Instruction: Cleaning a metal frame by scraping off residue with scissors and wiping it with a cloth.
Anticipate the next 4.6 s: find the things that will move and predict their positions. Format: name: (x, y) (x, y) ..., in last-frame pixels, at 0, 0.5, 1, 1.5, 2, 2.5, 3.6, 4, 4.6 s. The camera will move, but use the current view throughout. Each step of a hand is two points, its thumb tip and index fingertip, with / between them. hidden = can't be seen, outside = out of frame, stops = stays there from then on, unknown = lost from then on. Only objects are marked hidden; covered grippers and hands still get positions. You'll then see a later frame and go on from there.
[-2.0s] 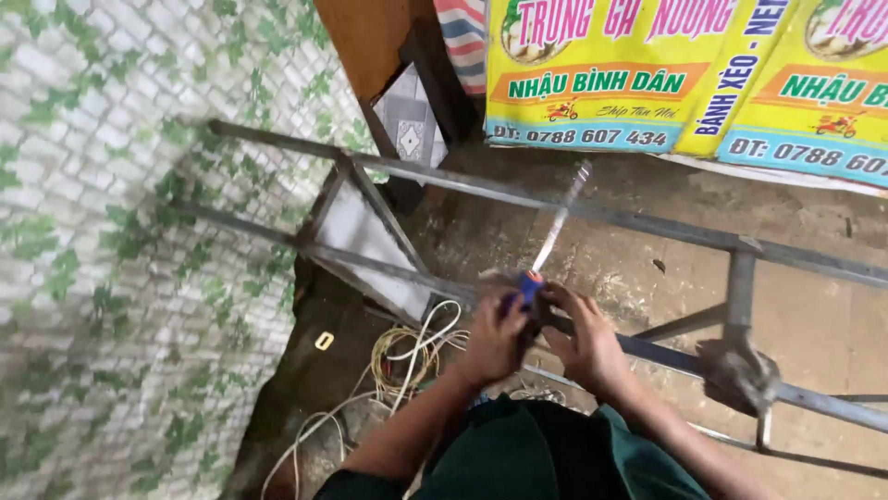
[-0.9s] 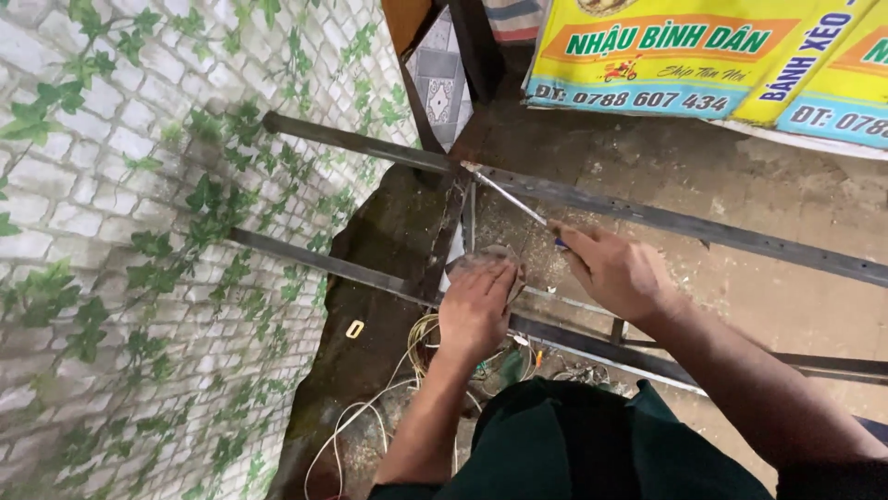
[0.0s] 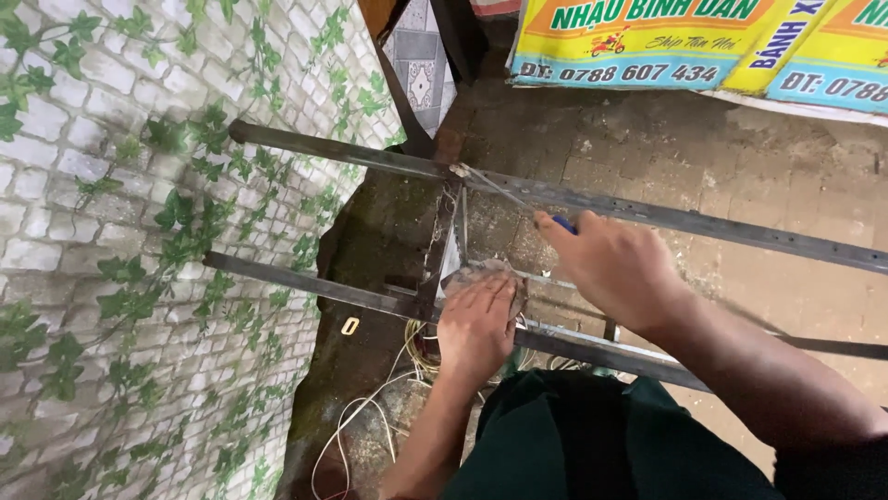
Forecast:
blue-handled chisel: (530, 207) (535, 219) (530, 210) (524, 185) (530, 224) (529, 201) (514, 188) (514, 168) (425, 124)
right hand: (578, 243)/(546, 223) (587, 254)/(557, 234) (583, 246)/(559, 231) (562, 236)/(539, 205) (577, 275)/(558, 248) (567, 248)/(547, 223) (568, 234)/(534, 206) (535, 223)/(554, 187) (461, 161)/(448, 135)

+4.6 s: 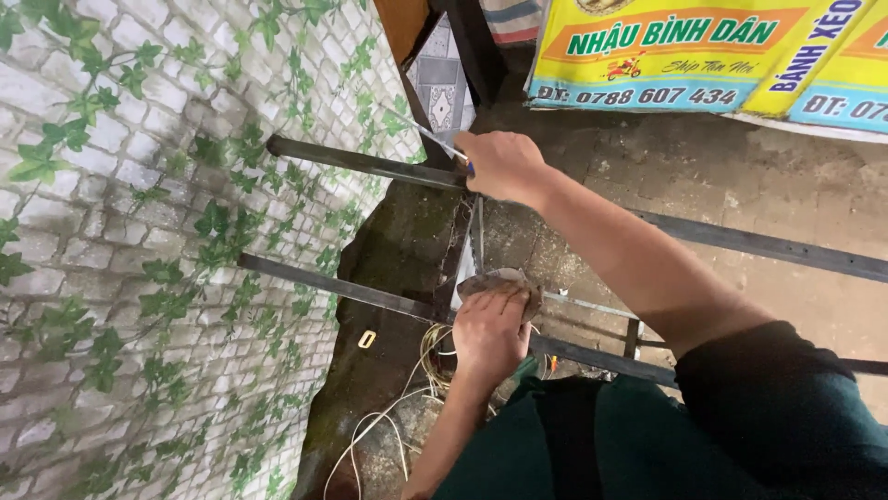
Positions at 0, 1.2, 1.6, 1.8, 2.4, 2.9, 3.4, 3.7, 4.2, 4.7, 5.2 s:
blue-handled chisel: (441, 143) hidden hidden (682, 246) (542, 454) (507, 386) (457, 352) (462, 360) stops
worn brown sanding cloth: (499, 285) (500, 286) (520, 283) (522, 282) (531, 491) (579, 467) (534, 453) (540, 458) (552, 472) (539, 460) (529, 421)
large metal scissors: hidden hidden hidden hidden (592, 384) (592, 384) (592, 384) (592, 384) (592, 383) (597, 407) (577, 376)
left hand: (524, 315)/(526, 295) (510, 325)/(515, 298) (535, 307)/(536, 278) (549, 313)/(556, 286) (526, 493)/(521, 491) (588, 487)/(576, 467) (539, 466)/(536, 457) (542, 473)/(541, 462) (549, 477)/(552, 478) (540, 469)/(541, 464) (538, 437)/(531, 416)
right hand: (473, 177)/(461, 153) (470, 170)/(463, 174) (558, 230)/(560, 203) (631, 332)/(640, 313) (591, 448)/(583, 429) (532, 388)/(528, 375) (479, 354)/(475, 343) (555, 369)/(561, 375) (576, 386)/(578, 400) (586, 402)/(585, 409) (594, 427)/(593, 424)

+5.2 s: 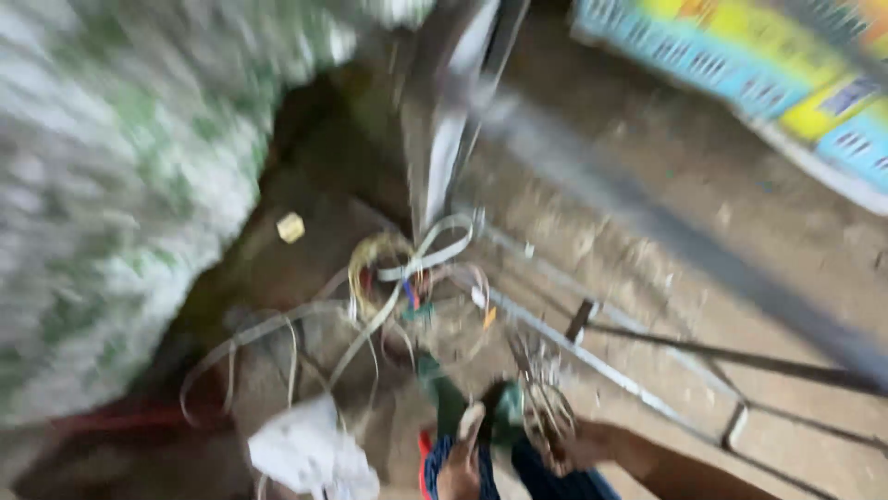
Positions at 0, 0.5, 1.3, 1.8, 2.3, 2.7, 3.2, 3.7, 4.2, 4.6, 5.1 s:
worn brown sanding cloth: (470, 426) (330, 411) (366, 26) (378, 40) (376, 42) (377, 40) (382, 36) (381, 41) (380, 39) (376, 33) (373, 23)
large metal scissors: (541, 396) outside (599, 99) (586, 106) (590, 108) (596, 90) (590, 94) (594, 109) (595, 107) (595, 101) (589, 113)
left hand: (474, 450)/(475, 421) (354, 425)/(361, 422) (381, 85)/(361, 81) (388, 91)/(370, 87) (387, 93)/(369, 94) (389, 89)/(371, 93) (393, 86)/(374, 86) (390, 91)/(374, 92) (390, 90)/(373, 85) (385, 81)/(373, 84) (389, 67)/(372, 113)
right hand: (547, 459)/(546, 455) outside (620, 125)/(651, 78) (613, 102)/(633, 68) (611, 96)/(637, 81) (612, 97)/(644, 53) (609, 78)/(640, 53) (603, 72)/(638, 94) (629, 87)/(652, 49) (633, 101)/(634, 44) (609, 103)/(622, 61)

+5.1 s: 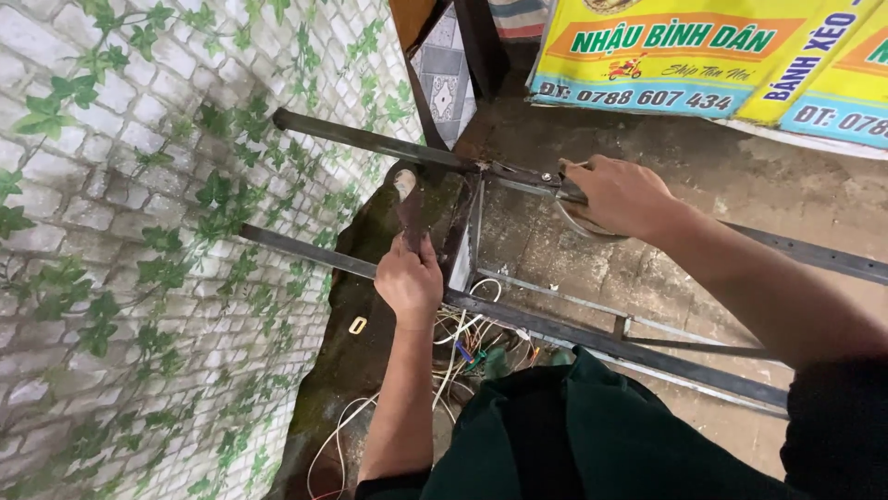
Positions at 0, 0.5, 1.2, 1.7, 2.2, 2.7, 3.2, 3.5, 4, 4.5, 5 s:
left hand: (427, 233)/(422, 258) (426, 230)/(423, 264) (425, 232)/(420, 246) (423, 230)/(421, 248) (430, 232)/(424, 256) (427, 233)/(422, 247) (427, 234)/(416, 233) (426, 232)/(419, 240) (429, 236)/(418, 236) stops
right hand: (570, 210)/(571, 173) (566, 215)/(568, 174) (568, 212)/(562, 164) (565, 209)/(564, 168) (565, 221)/(554, 196) (556, 227)/(556, 187) (557, 217)/(553, 183) (557, 220)/(549, 182) (573, 239)/(564, 178) (560, 213)/(553, 178) (566, 214)/(563, 180)

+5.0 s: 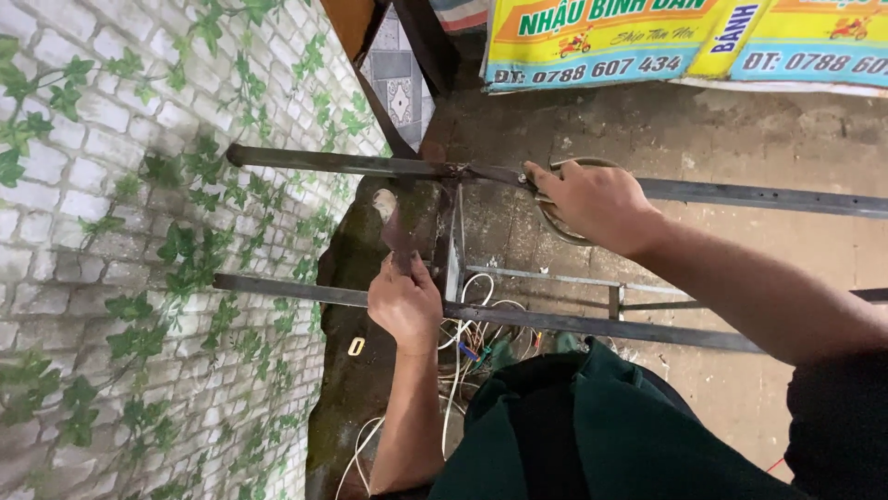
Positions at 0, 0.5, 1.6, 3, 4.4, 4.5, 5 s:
worn brown sanding cloth: (393, 226) (393, 231) (394, 229) (419, 225) (466, 304) stops
large metal scissors: (533, 183) (540, 197) (552, 153) (678, 228) (546, 176) stops
left hand: (413, 254)/(403, 251) (412, 254)/(405, 254) (416, 257)/(404, 254) (420, 261)/(414, 242) (459, 330)/(449, 313) (456, 329)/(449, 313) (470, 328)/(449, 311)
right hand: (551, 206)/(541, 172) (542, 185)/(535, 200) (559, 189)/(560, 167) (801, 269)/(670, 227) (568, 192)/(549, 170) (568, 188)/(547, 168) (566, 180)/(548, 159)

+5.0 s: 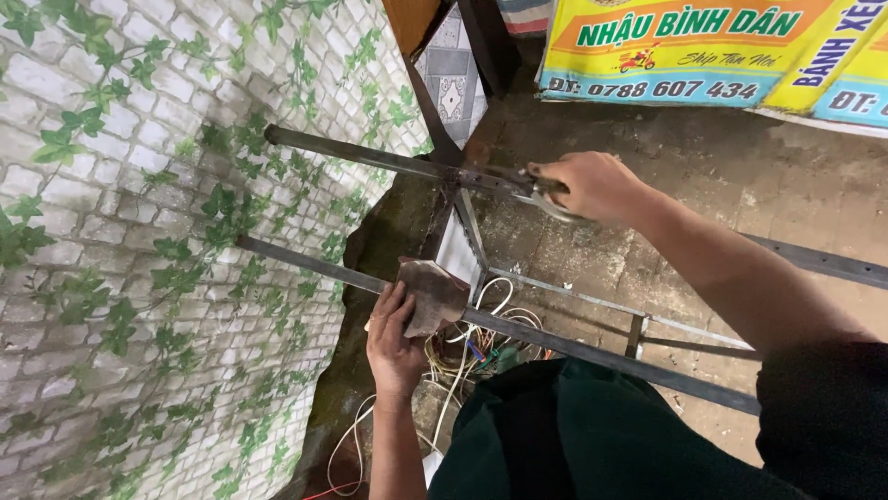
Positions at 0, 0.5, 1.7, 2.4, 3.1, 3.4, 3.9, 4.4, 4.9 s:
worn brown sanding cloth: (433, 294) (432, 294) (433, 297) (348, 273) hidden hidden hidden hidden hidden
large metal scissors: (536, 189) (534, 187) (546, 177) (640, 267) (665, 330) (662, 326) (526, 214) (496, 200) (497, 205)
left hand: (433, 317)/(414, 298) (421, 318)/(415, 299) (429, 323)/(414, 300) (353, 282)/(313, 279) (447, 189)/(429, 188) (426, 182)/(414, 188) (429, 181)/(419, 185) (427, 177)/(420, 186) (437, 179)/(425, 185)
right hand: (550, 196)/(539, 173) (555, 226)/(543, 174) (545, 196)/(545, 171) (633, 300)/(626, 268) (649, 350)/(678, 304) (647, 350)/(670, 301) (532, 264)/(530, 209) (513, 229)/(501, 188) (513, 229)/(504, 192)

